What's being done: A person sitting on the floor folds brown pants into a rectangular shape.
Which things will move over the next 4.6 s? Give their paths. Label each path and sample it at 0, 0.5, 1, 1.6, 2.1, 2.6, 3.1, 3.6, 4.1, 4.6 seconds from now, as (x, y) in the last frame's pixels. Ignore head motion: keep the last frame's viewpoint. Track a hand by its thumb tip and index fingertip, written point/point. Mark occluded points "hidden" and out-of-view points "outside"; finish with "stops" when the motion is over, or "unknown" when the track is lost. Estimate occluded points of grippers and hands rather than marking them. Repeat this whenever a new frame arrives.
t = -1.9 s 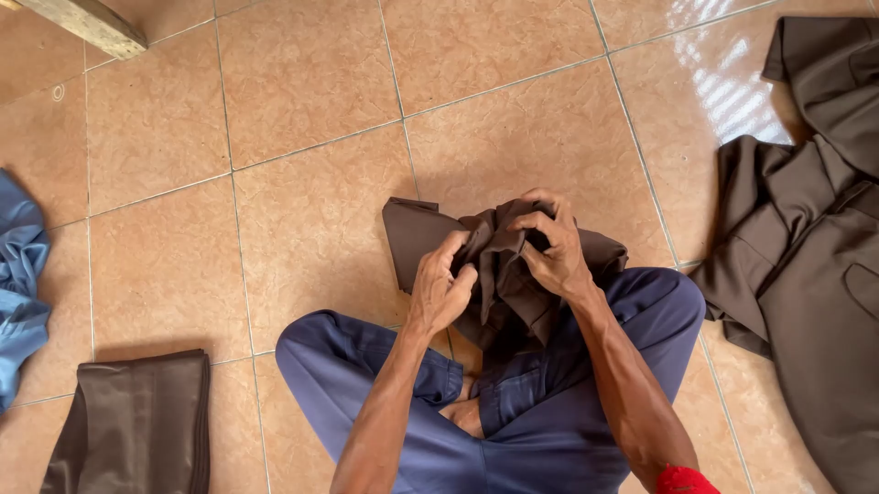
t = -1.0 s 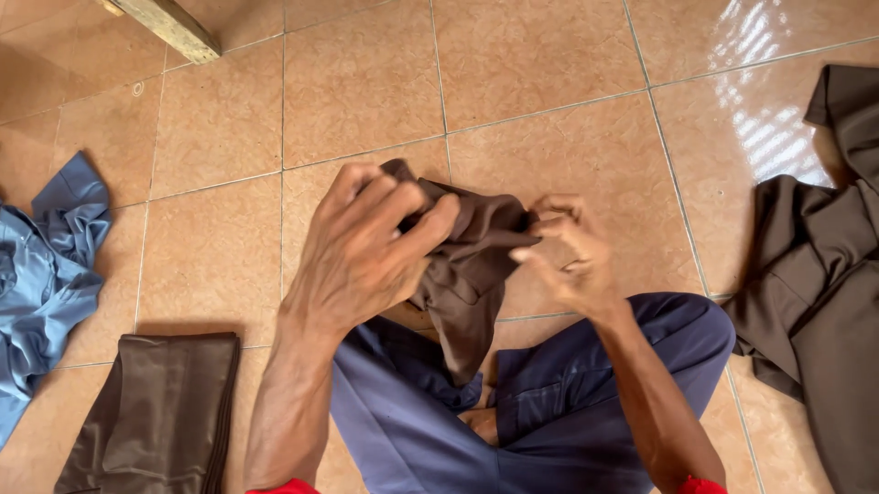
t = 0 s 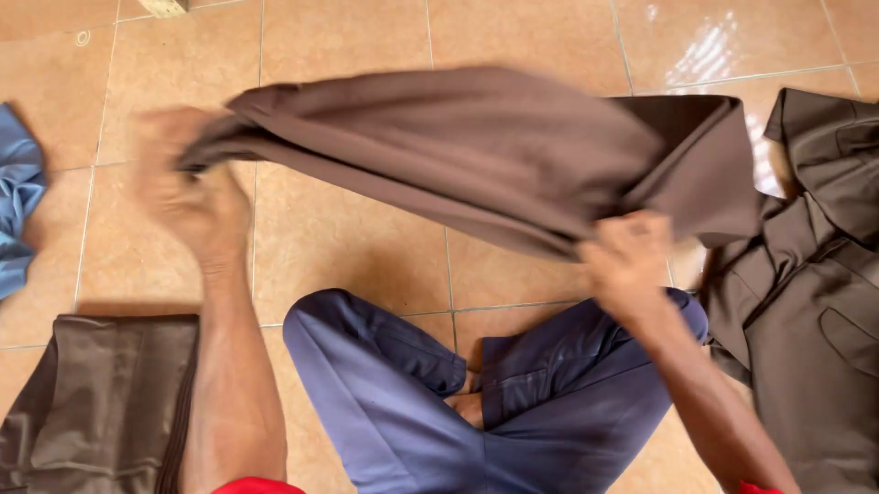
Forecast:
brown pants: (494, 158) (515, 203) (511, 189) (501, 176) (458, 125) (484, 188) (474, 196) (467, 201) (413, 201) (408, 77)
left hand: (219, 122)/(220, 116) (299, 271)/(292, 254) (304, 258)/(309, 242) (293, 246)/(298, 227) (237, 174)/(242, 163) (267, 274)/(266, 259) (497, 262)/(488, 224) (417, 236)/(437, 200) (315, 229)/(322, 187) (256, 133)/(254, 99)
right hand: (587, 252)/(590, 254) (527, 283)/(531, 274) (545, 254)/(553, 255) (568, 210)/(561, 204) (602, 199)/(587, 202) (537, 253)/(529, 251) (531, 244)/(523, 241) (557, 225)/(554, 227) (595, 206)/(592, 198) outside/(739, 14)

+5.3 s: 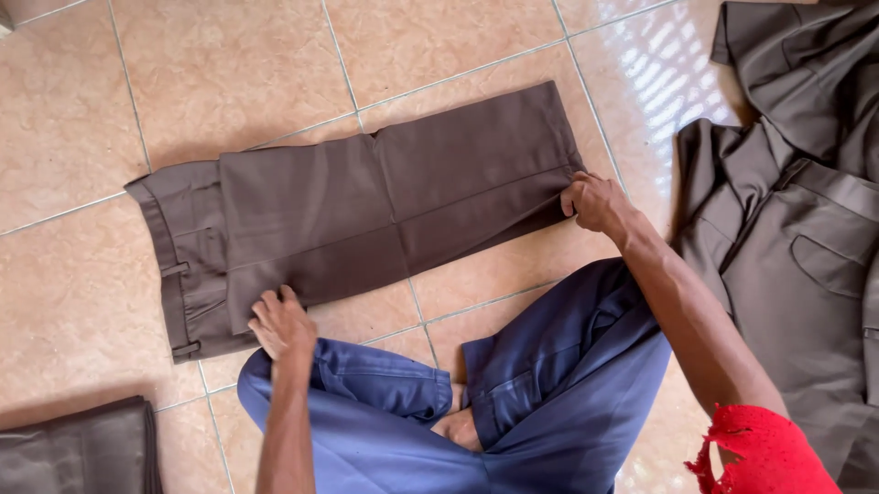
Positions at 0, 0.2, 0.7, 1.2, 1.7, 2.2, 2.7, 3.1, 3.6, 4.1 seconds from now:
brown pants: (368, 213) (365, 211) (357, 213) (362, 212) (350, 219) (353, 218) (356, 203) stops
left hand: (292, 313)/(285, 291) (375, 296)/(365, 275) (409, 274)/(396, 255) (404, 279)/(396, 257) (404, 279)/(395, 256) (399, 275)/(388, 258) (407, 273)/(393, 253) stops
right hand: (583, 213)/(572, 215) (610, 176)/(605, 173) (570, 190)/(590, 182) (582, 196)/(592, 185) (592, 164)/(592, 170) (590, 176)/(598, 173) (427, 242)/(414, 205) (365, 167)/(366, 131) (377, 192)/(376, 155) (363, 175)/(367, 136)

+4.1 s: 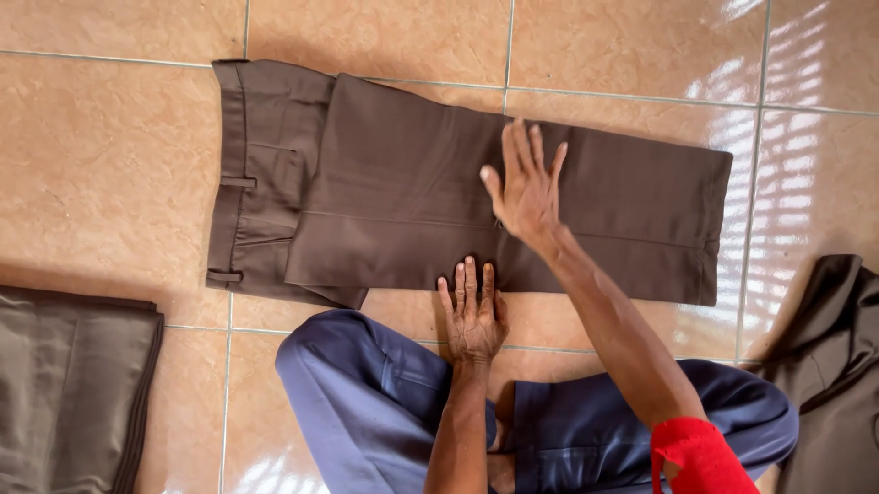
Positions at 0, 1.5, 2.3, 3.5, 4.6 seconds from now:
brown pants: (456, 192) (456, 192) (456, 192) (456, 192) (438, 189)
right hand: (485, 170)/(507, 129) (478, 175)/(505, 135) (555, 152)/(571, 114) (484, 219)/(497, 175) (691, 232)/(719, 232)

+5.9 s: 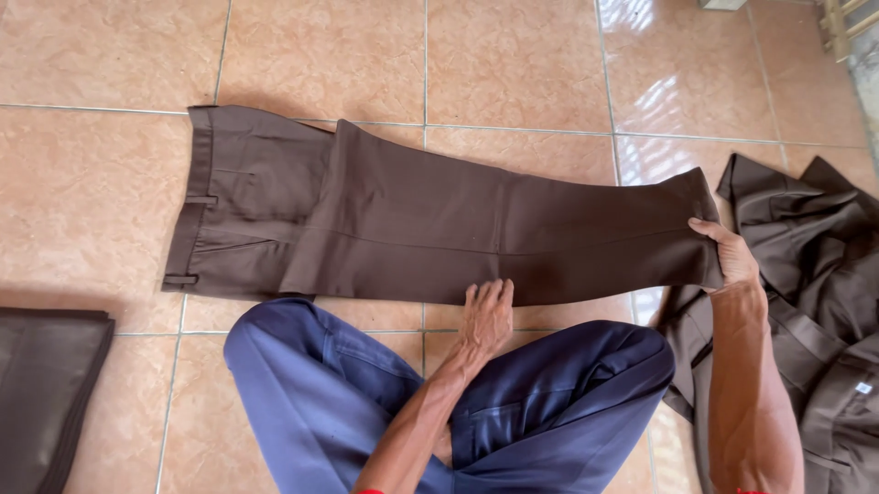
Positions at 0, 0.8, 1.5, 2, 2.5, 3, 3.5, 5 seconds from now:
brown pants: (439, 220) (431, 198) (388, 191) (391, 201) (371, 223) (401, 223) (404, 225) (412, 217)
left hand: (507, 303)/(508, 281) (542, 203)/(545, 180) (511, 194)/(519, 184) (455, 244)/(456, 215) (394, 251)/(399, 252) (437, 273)/(419, 260) (373, 273)/(351, 256) (430, 300)/(416, 303)
right hand: (701, 225)/(696, 223) (746, 223)/(744, 207) (528, 189)/(533, 163) (482, 203)/(489, 180) (556, 257)/(584, 246) (592, 271)/(597, 274) (602, 280)/(606, 275) (592, 286)/(606, 279)

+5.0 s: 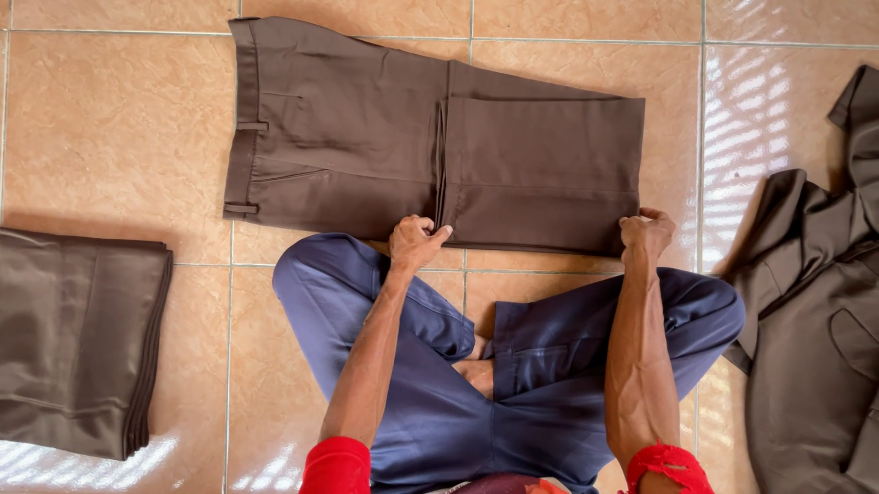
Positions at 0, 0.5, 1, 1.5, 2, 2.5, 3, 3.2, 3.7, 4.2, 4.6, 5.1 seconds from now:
brown pants: (429, 144) (423, 147) (438, 138) (438, 138) (438, 138) (436, 141) (415, 135) (389, 131) (352, 107) (365, 112) (388, 119) (407, 120)
left hand: (447, 232)/(433, 236) (446, 235)/(429, 225) (459, 202)/(444, 170) (462, 203)/(444, 170) (459, 202)/(443, 168) (458, 202)/(441, 169) (483, 227)/(459, 196) (489, 217)/(469, 187) (467, 199)/(464, 200) (432, 198)/(431, 206) (305, 164)/(293, 166) (319, 170)/(306, 170)
right hand: (624, 220)/(640, 213) (630, 225)/(642, 215) (544, 164)/(563, 138) (609, 110)/(643, 88) (618, 137)/(652, 125) (621, 186)/(642, 187) (665, 122)/(658, 115) (635, 77)/(634, 53) (309, 84)/(334, 56) (470, 198)/(481, 185) (452, 233)/(484, 188) (467, 232)/(477, 193)

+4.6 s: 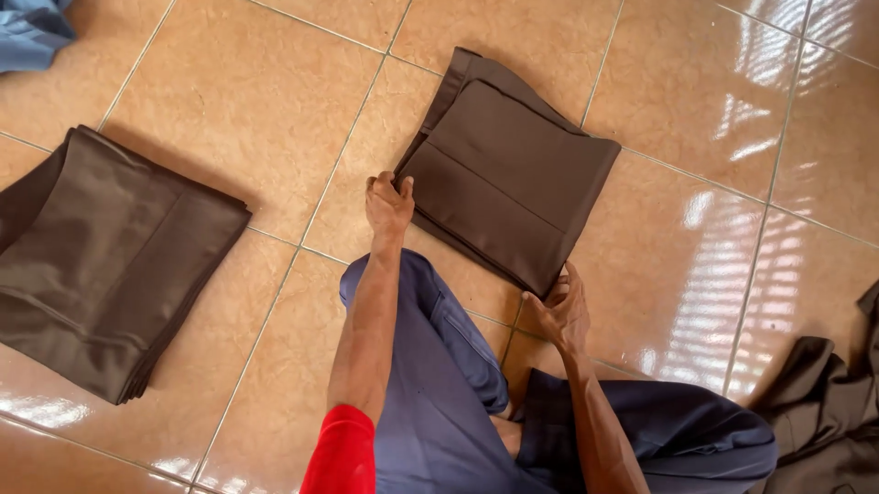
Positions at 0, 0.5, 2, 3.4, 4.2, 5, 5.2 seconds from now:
brown pants: (504, 172) (516, 177) (544, 220) (537, 204) stops
left hand: (408, 182)/(395, 178) (414, 190)/(402, 186) (437, 199)/(438, 177) (577, 283)/(573, 249) (574, 284)/(571, 250) (527, 271)/(509, 240) (486, 252)/(449, 239)
right hand: (524, 295)/(569, 264) (538, 299)/(562, 267) (564, 334)/(574, 318) (631, 198)/(655, 181) (622, 206)/(645, 188) (566, 306)/(595, 298) (557, 314)/(568, 311)

